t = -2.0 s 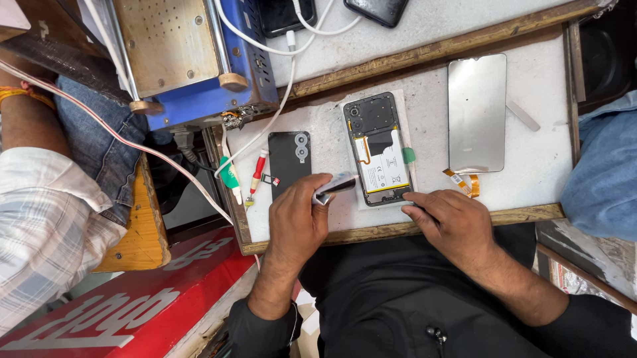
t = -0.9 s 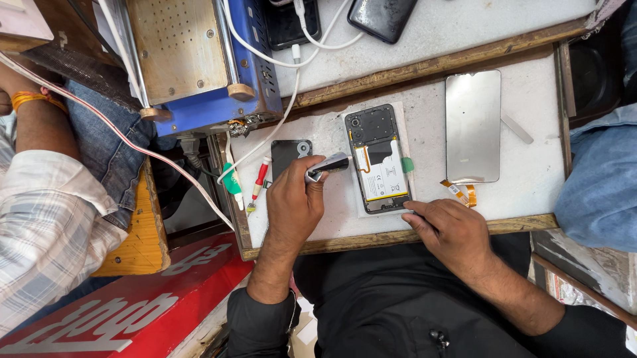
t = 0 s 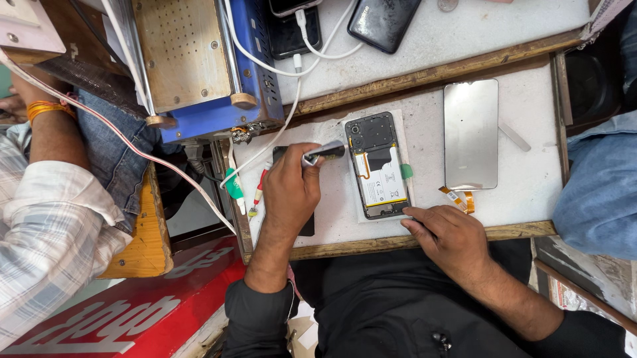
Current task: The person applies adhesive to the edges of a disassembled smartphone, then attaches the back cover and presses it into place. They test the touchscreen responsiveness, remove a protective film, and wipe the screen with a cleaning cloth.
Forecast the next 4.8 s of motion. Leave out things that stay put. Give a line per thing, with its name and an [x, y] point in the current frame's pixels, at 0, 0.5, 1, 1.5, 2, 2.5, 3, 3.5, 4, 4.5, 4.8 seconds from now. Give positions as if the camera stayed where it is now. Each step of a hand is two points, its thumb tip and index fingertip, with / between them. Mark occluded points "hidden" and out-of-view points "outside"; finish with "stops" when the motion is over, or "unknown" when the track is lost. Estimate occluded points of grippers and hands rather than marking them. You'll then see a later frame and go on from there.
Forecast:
black and yellow glue tube: [323, 153] [320, 136] [326, 129] [340, 123] [353, 118] [367, 119] [369, 130] [374, 143] [375, 156] [380, 170] [383, 175]
left hand: [320, 157]/[313, 148] [312, 145]/[309, 132] [322, 133]/[314, 124] [337, 128]/[327, 117] [351, 120]/[342, 109] [363, 121]/[357, 110] [364, 134]/[358, 122] [369, 146]/[363, 134] [368, 162]/[364, 147] [372, 175]/[370, 161] [370, 182]/[373, 166]
right hand: [404, 225]/[408, 211] [404, 225]/[408, 211] [405, 225]/[410, 209] [407, 224]/[411, 208] [407, 224]/[411, 208] [406, 223]/[410, 207] [401, 225]/[411, 213] [391, 231]/[403, 219] [381, 233]/[396, 224] [373, 236]/[397, 227] [373, 238]/[394, 226]

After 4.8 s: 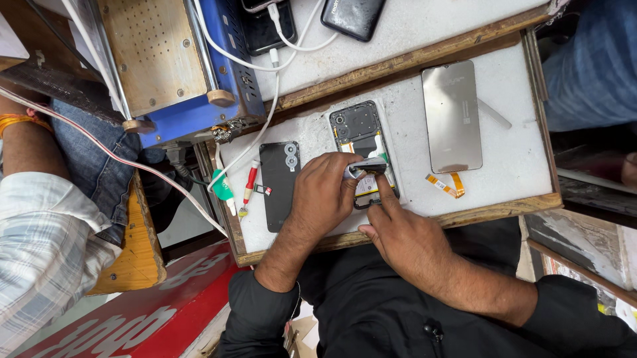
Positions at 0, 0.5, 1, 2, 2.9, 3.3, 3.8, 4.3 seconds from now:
black and yellow glue tube: [366, 167] [366, 176] [367, 190] [361, 211] [334, 223] [325, 221] [341, 221] [369, 209]
left hand: [355, 175]/[356, 159] [355, 185]/[357, 168] [360, 196]/[358, 181] [352, 216]/[353, 200] [329, 225]/[325, 214] [323, 224]/[316, 214] [338, 225]/[333, 212] [353, 220]/[356, 200]
right hand: [362, 231]/[383, 218] [424, 215]/[428, 213] [433, 191]/[424, 179] [389, 209]/[392, 209] [392, 206]/[385, 188] [393, 207]/[385, 188] [394, 207]/[385, 188] [411, 203]/[402, 196]

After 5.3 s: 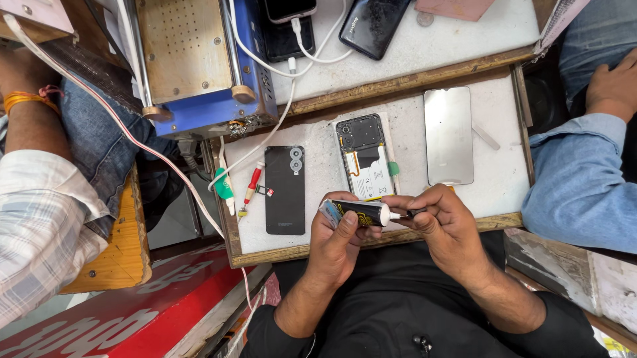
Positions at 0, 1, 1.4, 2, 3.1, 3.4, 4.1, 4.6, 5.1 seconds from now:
black and yellow glue tube: [356, 213] [360, 209] [364, 203] [373, 207] [434, 154] [457, 114] [445, 116] stops
dark purple phone back cover: [285, 190] [285, 190] [285, 190] [285, 190] [285, 190] [285, 190] [290, 193] [285, 190] [275, 203]
small black glue cap: [416, 212] [410, 211] [405, 200] [409, 204] hidden hidden [470, 150] stops
left hand: [350, 212]/[355, 201] [358, 212]/[357, 200] [367, 204]/[362, 192] [375, 210]/[367, 194] [334, 209]/[305, 171] [262, 212]/[246, 196] [297, 222]/[282, 201] [296, 225]/[285, 199] [269, 228]/[273, 227]
right hand: [423, 215]/[414, 207] [409, 210]/[414, 205] [409, 196]/[400, 195] [413, 187]/[391, 202] [477, 157]/[461, 184] [492, 136]/[475, 150] [470, 169]/[469, 161] [378, 217]/[375, 207] [303, 210]/[318, 221]

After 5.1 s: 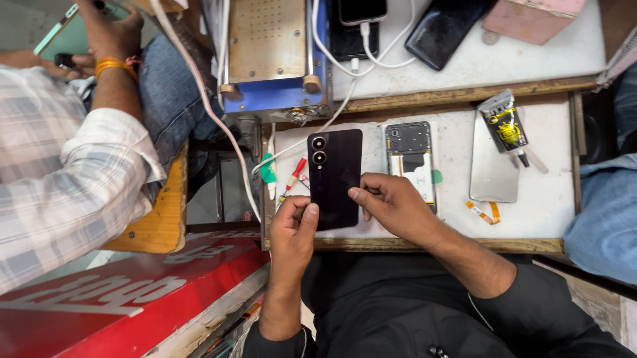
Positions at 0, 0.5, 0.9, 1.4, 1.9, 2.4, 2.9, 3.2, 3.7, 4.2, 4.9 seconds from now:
dark purple phone back cover: [335, 180] [352, 180] [390, 158] [378, 191] [384, 182] [292, 201] [311, 215] [271, 200] [312, 213] [285, 198] [295, 210]
left hand: [316, 207]/[319, 207] [287, 214]/[285, 204] [282, 214]/[284, 213] [348, 239]/[341, 239] [346, 228]/[303, 188] [266, 214]/[292, 151] [344, 244]/[287, 177] [271, 230]/[268, 157] [340, 252]/[295, 172] [310, 234]/[275, 162] [270, 240]/[327, 173]
right hand: [352, 195]/[364, 209] [372, 195]/[385, 210] [407, 174]/[408, 192] [392, 204]/[402, 216] [395, 201]/[406, 201] [360, 255]/[358, 237] [355, 254]/[356, 244] [345, 261]/[349, 252] [354, 258]/[355, 248] [361, 319]/[369, 311] [359, 244]/[350, 260]

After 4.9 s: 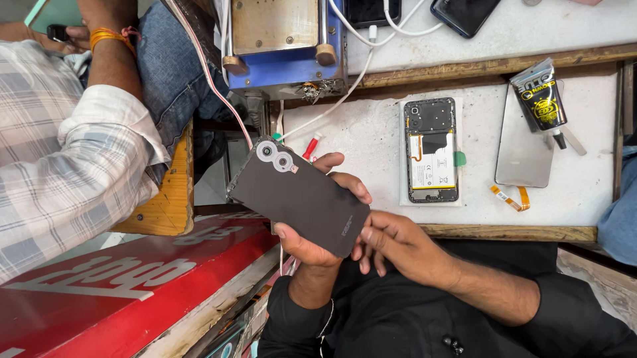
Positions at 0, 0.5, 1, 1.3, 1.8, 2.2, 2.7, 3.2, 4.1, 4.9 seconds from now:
dark purple phone back cover: [299, 197] [375, 185] [387, 153] [342, 161] [352, 174] [351, 176] [372, 187] [419, 232] [417, 202] [417, 179]
opened smartphone body with exposed battery: [431, 150] [431, 150] [439, 169] [426, 168] [422, 167] [417, 167] [412, 166] [409, 171] [415, 168] [415, 168]
white tissue paper: [459, 127] [459, 127] [443, 132] [438, 130] stops
left hand: [273, 229]/[333, 156] [370, 181]/[377, 155] [391, 156]/[382, 127] [351, 179]/[339, 147] [360, 193]/[341, 163] [358, 193]/[341, 164] [382, 215]/[359, 173] [418, 264]/[429, 227] [421, 233]/[417, 190] [418, 208]/[423, 168]
right hand: [367, 230]/[358, 247] [471, 205]/[486, 160] [433, 233]/[433, 202] [431, 232]/[423, 210] [429, 209]/[427, 191] [423, 200]/[423, 181] [415, 188]/[418, 164] [415, 188]/[416, 153] [442, 238]/[444, 223] [424, 213]/[422, 190]

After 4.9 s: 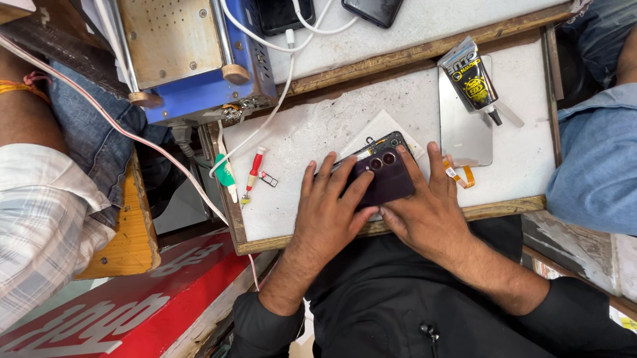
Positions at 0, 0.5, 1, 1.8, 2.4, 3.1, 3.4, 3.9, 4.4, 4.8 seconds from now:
dark purple phone back cover: [368, 183] [372, 171] [371, 167] [372, 166] [373, 165] [366, 170] [361, 174] [352, 176] [355, 178] [357, 172]
opened smartphone body with exposed battery: [370, 151] [370, 151] [370, 151] [370, 151] [370, 151] [370, 151] [370, 151] [370, 151] [336, 183] [342, 179]
left hand: [374, 213]/[368, 173] [373, 204]/[369, 165] [380, 202]/[374, 156] [382, 201]/[373, 151] [381, 197]/[372, 153] [354, 213]/[343, 183] [348, 216]/[337, 190] [346, 216]/[335, 188] [334, 222]/[324, 198] [350, 212]/[322, 172]
right hand: [382, 215]/[376, 192] [429, 199]/[423, 176] [411, 196]/[412, 165] [410, 193]/[408, 166] [405, 178]/[397, 132] [400, 178]/[397, 133] [392, 188]/[384, 138] [371, 199]/[353, 152] [371, 204]/[342, 161] [360, 201]/[344, 160]

